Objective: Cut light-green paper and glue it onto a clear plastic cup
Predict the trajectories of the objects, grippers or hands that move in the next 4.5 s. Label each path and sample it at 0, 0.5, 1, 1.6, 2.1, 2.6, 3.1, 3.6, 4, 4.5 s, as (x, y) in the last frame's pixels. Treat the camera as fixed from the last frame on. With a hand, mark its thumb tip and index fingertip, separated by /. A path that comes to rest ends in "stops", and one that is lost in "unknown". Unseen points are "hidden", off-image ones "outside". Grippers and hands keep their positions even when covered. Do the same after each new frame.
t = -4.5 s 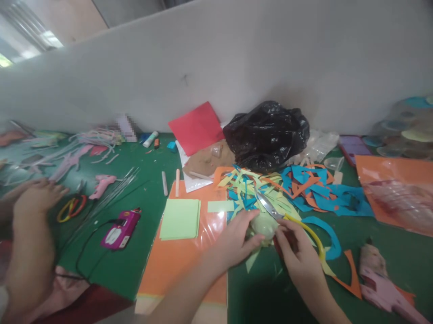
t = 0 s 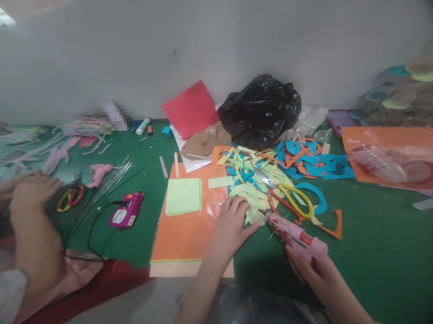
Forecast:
right hand: (285, 246)/(284, 253) (286, 246)/(282, 254) (286, 248)/(293, 272) (289, 252)/(298, 275) (290, 250)/(294, 271) (291, 255)/(281, 254) (284, 254)/(278, 255) (283, 253)/(288, 272) (282, 253)/(291, 272) (282, 254)/(284, 265)

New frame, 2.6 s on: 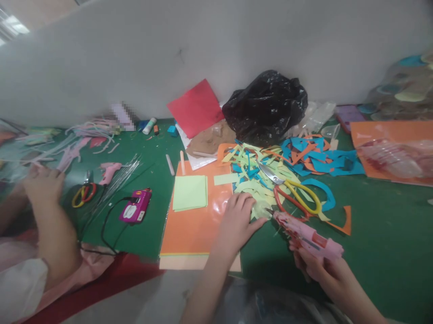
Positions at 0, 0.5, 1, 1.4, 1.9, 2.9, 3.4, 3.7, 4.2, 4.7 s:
pink hot glue gun: (309, 236) (303, 234) (302, 235) (302, 235) (301, 236) (384, 220) (381, 211) (377, 207) (380, 210) (380, 210)
left hand: (267, 220)/(258, 206) (267, 219)/(259, 206) (267, 220)/(258, 206) (267, 220)/(258, 206) (266, 220)/(258, 206) (261, 218)/(256, 204) (257, 214)/(254, 200) stops
right hand: (297, 250)/(288, 249) (291, 249)/(284, 250) (289, 248)/(295, 266) (289, 248)/(298, 267) (288, 249)/(290, 260) (379, 233)/(376, 221) (381, 223)/(387, 210) (376, 216)/(382, 203) (381, 221)/(386, 199) (380, 134)/(367, 123)

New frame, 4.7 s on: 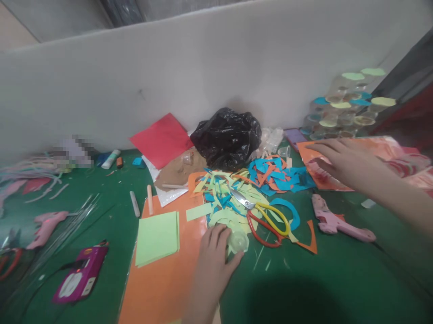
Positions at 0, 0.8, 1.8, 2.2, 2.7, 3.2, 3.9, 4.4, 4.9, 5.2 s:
small clear plastic cup: hidden (285, 148) (259, 217) (242, 239) stops
left hand: (236, 250)/(232, 234) (238, 253)/(233, 236) (244, 257)/(237, 237) (244, 257)/(237, 240) (249, 266)/(234, 233) (247, 262)/(234, 232) (246, 260)/(236, 233) (240, 254)/(235, 233) (239, 254)/(235, 232) (236, 253)/(235, 233)
right hand: (317, 159)/(307, 150) (290, 148)/(292, 143) (260, 206)/(283, 219) (247, 231)/(267, 252) (246, 238)/(263, 261) (248, 237)/(264, 259) (250, 238)/(267, 255) (247, 235)/(265, 252) stops

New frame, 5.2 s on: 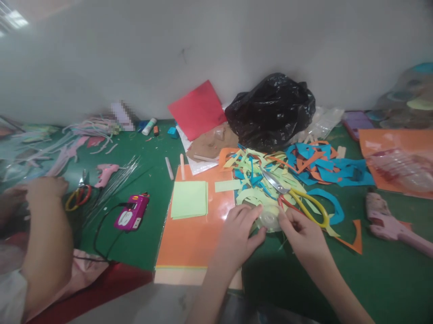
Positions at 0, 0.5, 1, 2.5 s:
left hand: (263, 227)/(265, 209) (269, 232)/(261, 206) (263, 227)/(265, 222) (265, 231)/(265, 221)
right hand: (277, 213)/(294, 232) (281, 210)/(289, 233) (277, 210)/(292, 232) (286, 211)/(292, 230)

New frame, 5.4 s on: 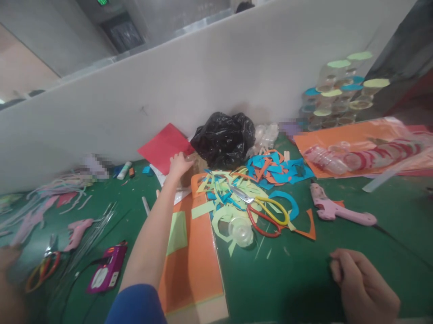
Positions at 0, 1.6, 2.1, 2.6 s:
small clear cup for sand: (191, 162) (179, 162) hidden hidden
left hand: (195, 160)/(187, 159) (185, 158)/(177, 157) unknown
right hand: (340, 251)/(338, 267) (333, 247)/(332, 260) (333, 245)/(331, 259) (333, 242)/(329, 258)

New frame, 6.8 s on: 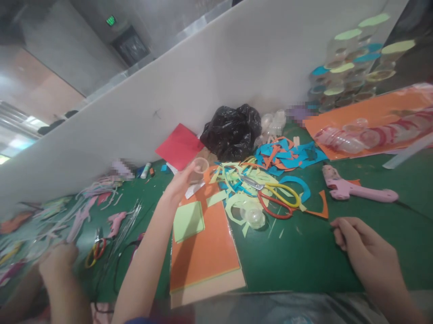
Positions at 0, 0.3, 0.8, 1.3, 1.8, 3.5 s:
small clear cup for sand: (200, 167) (222, 184) (233, 198) (240, 204) (246, 210) (254, 214)
left hand: (197, 161)/(199, 167) (216, 178)/(221, 182) (231, 196)/(231, 195) (242, 208)/(237, 202) (251, 216)/(241, 202) (190, 156)/(192, 158)

